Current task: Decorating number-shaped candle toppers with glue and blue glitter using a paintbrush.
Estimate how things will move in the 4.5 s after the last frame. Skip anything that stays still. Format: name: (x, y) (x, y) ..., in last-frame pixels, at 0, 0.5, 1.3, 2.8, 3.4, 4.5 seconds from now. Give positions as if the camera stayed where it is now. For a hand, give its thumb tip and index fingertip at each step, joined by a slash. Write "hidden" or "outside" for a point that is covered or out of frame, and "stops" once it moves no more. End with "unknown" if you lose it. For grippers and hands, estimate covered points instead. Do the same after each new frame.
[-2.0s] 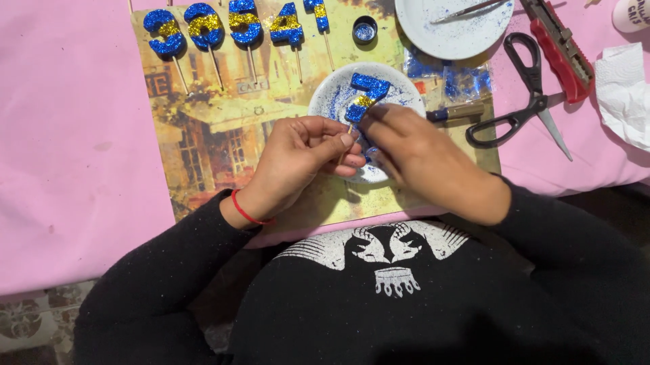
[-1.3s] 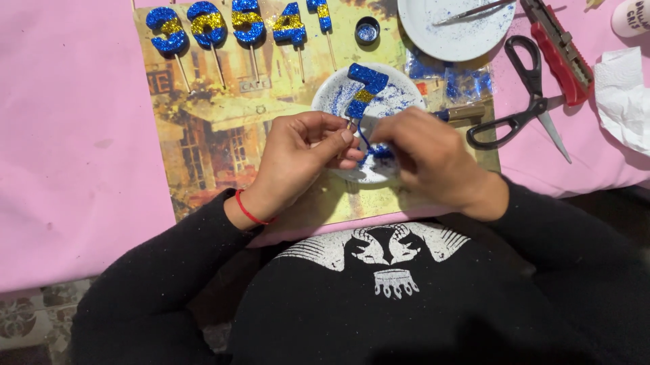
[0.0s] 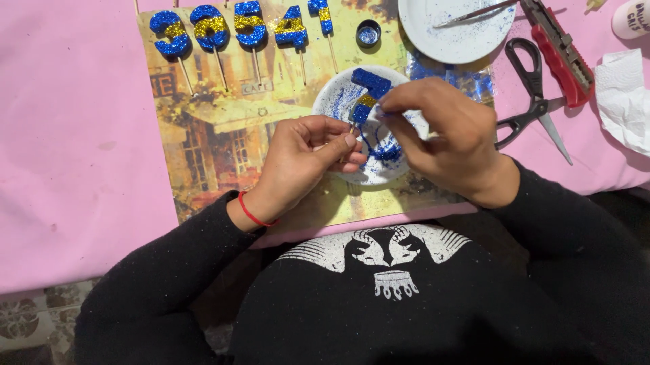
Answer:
right hand: (386, 113)/(383, 110) (396, 164)/(380, 128) (404, 165)/(391, 131) (366, 115)/(351, 129) (391, 152)/(377, 125) (391, 168)/(384, 157)

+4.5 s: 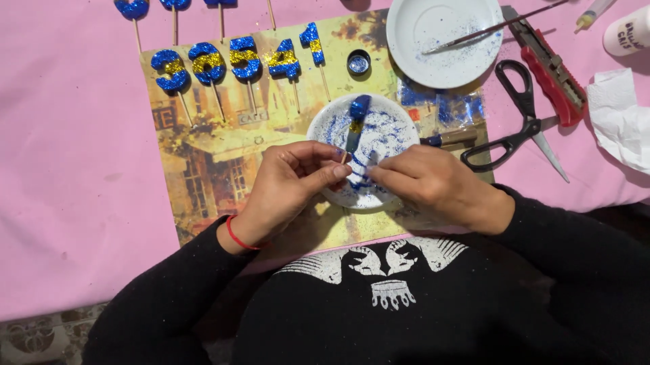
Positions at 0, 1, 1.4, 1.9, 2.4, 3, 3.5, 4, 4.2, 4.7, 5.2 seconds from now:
blue and gold glitter number 7 candle topper: (355, 126) (360, 134) (357, 133) (351, 128) (348, 132) (344, 135) stops
thin brown-handled paintbrush: (487, 31) (506, 16) (471, 41) (479, 41) (421, 181) (365, 166) (355, 171) (346, 168) stops
left hand: (346, 168)/(345, 155) (348, 173)/(344, 167) (344, 177)/(344, 156) (344, 176)/(342, 168) (342, 179)/(333, 173) stops
right hand: (378, 184)/(371, 174) (531, 15)/(509, 8) (496, 42)/(478, 34) (500, 40)/(487, 40) (464, 176)/(440, 176) (396, 175)/(386, 165) (389, 186)/(377, 171) (380, 190)/(373, 171) (385, 193)/(377, 173) (381, 185)/(375, 171) (382, 190)/(375, 173)

